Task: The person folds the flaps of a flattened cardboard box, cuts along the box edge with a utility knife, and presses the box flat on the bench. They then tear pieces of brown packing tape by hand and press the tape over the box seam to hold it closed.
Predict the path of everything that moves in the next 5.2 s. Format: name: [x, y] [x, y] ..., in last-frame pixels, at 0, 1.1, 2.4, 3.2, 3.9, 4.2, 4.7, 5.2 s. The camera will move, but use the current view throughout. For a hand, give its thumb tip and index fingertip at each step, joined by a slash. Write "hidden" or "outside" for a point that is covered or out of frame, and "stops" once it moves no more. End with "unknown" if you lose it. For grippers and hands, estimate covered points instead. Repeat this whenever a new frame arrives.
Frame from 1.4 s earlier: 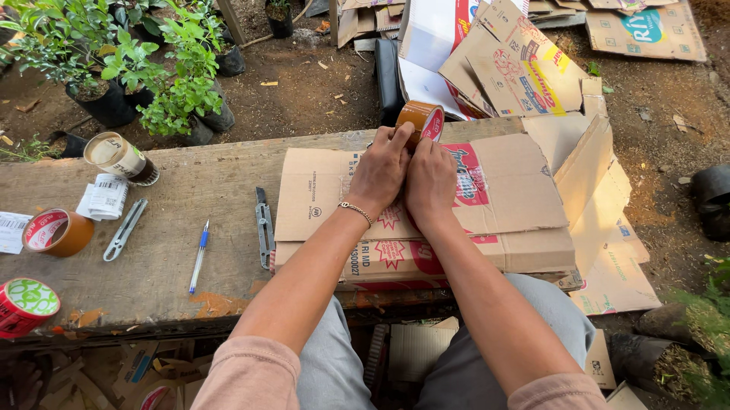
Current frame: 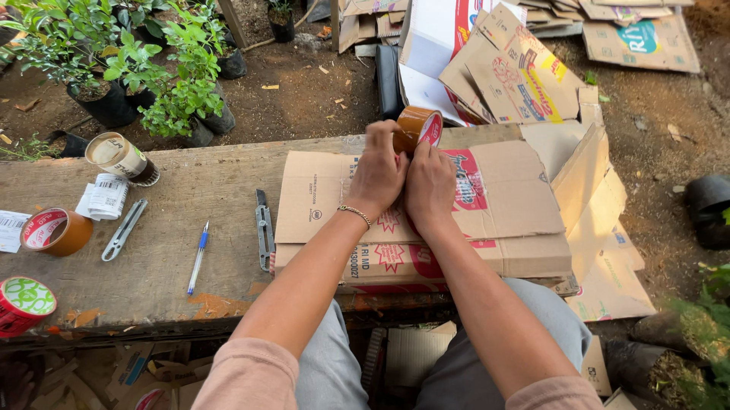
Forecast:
left hand: [403, 152]/[396, 121] [398, 138]/[396, 134] [402, 141]/[400, 130] [401, 141]/[402, 129] [386, 140]/[384, 131] [384, 140]/[385, 131] [384, 137]/[383, 132] [385, 126]/[380, 125]

